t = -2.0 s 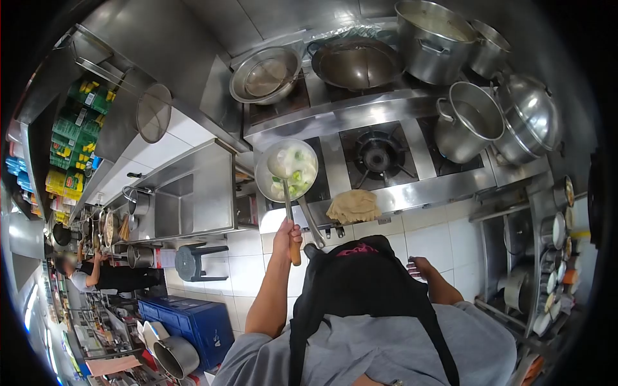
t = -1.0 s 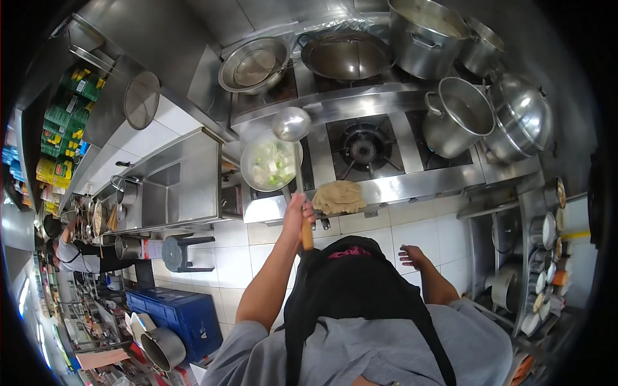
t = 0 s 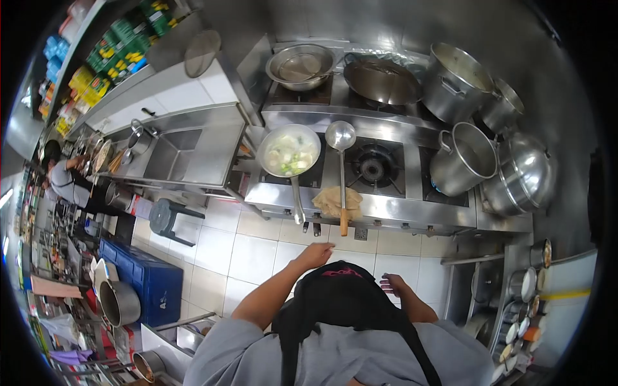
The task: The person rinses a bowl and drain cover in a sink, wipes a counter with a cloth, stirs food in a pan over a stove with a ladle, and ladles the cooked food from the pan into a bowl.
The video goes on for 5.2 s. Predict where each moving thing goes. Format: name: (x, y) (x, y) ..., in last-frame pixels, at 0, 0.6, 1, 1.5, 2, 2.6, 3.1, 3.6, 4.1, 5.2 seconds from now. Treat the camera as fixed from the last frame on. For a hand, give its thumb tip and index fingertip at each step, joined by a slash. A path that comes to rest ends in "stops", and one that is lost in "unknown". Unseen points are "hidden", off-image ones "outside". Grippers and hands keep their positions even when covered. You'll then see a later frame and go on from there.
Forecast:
steel ladle with wooden handle: (342, 174) (342, 174) (342, 174) (342, 174) (342, 174) (342, 174) (342, 174) (343, 163) (272, 156) (253, 174)
left hand: (330, 252)/(333, 246) (270, 365)/(270, 359) (273, 376)/(272, 370) outside outside outside (235, 317)/(228, 307) (257, 220)/(259, 213) (277, 180)/(278, 182) (239, 176)/(252, 180)
right hand: (384, 274)/(381, 278) (351, 301)/(353, 302) (360, 292)/(361, 291) (327, 317)/(331, 317) (365, 295)/(368, 293) (336, 302)/(339, 302) (348, 256)/(345, 264) (338, 211)/(341, 214) (299, 215)/(295, 216) (353, 267)/(350, 270)

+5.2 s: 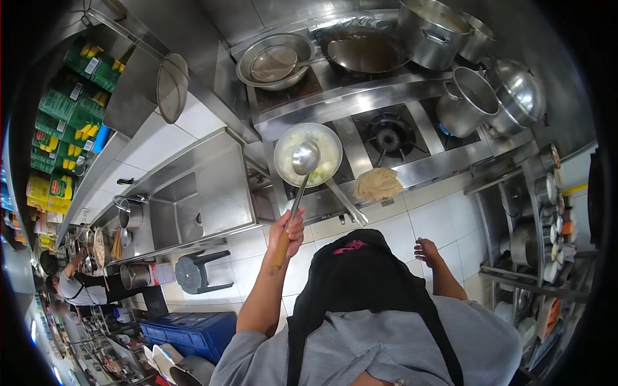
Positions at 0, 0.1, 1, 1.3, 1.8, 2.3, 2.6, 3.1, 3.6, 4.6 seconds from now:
steel ladle with wooden handle: (297, 200) (297, 196) (286, 199) (251, 214) (181, 231) (276, 192) (293, 181) (304, 198) (278, 188) (282, 191)
left hand: (287, 211)/(303, 208) (288, 206)/(304, 202) (279, 207)/(294, 202) (241, 227)/(256, 218) (197, 241)/(186, 239) (284, 216)/(275, 206) (298, 198)/(288, 187) (289, 234)/(291, 215) (281, 216)/(273, 201) (286, 219)/(277, 205)
right hand: (418, 239)/(415, 243) (419, 244)/(416, 248) (416, 246)/(413, 251) (415, 246)/(412, 251) (411, 242)/(409, 247) (410, 243)/(408, 248) (413, 249)/(411, 253) (408, 253)/(406, 257) (358, 235)/(357, 240) (341, 212)/(333, 222)

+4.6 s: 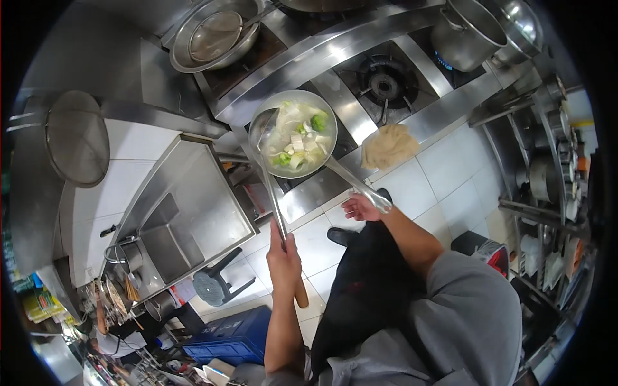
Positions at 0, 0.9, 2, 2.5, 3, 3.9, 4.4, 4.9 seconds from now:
steel ladle with wooden handle: (274, 203) (309, 219) (454, 357) outside outside outside outside outside
long-handled metal pan: (295, 134) (291, 141) (389, 348) (387, 384) outside outside outside outside
left hand: (290, 236)/(273, 220) (331, 234)/(312, 230) (461, 356)/(459, 352) outside outside outside outside outside
right hand: (351, 190)/(344, 204) (381, 186)/(387, 180) (455, 306)/(452, 299) (423, 355)/(416, 352) (411, 375)/(404, 372) outside outside outside

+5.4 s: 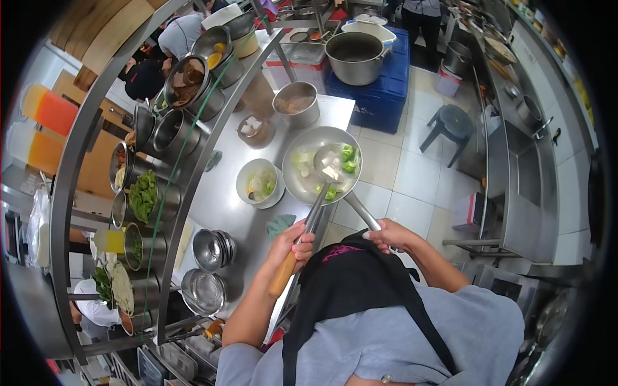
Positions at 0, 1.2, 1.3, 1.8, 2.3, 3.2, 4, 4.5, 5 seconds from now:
steel ladle with wooden handle: (311, 217) (242, 229) (245, 229) (277, 212) (265, 204) (307, 207) (235, 229) (241, 237) (264, 219)
long-handled metal pan: (323, 166) (307, 167) (308, 167) (307, 168) (315, 161) (320, 164) (311, 166) stops
left hand: (303, 226)/(311, 219) (239, 240)/(241, 238) (247, 244)/(247, 237) (273, 241)/(270, 218) (262, 233)/(259, 210) (299, 216)/(304, 215) (227, 242)/(232, 236) (248, 251)/(239, 237) (264, 242)/(259, 220)

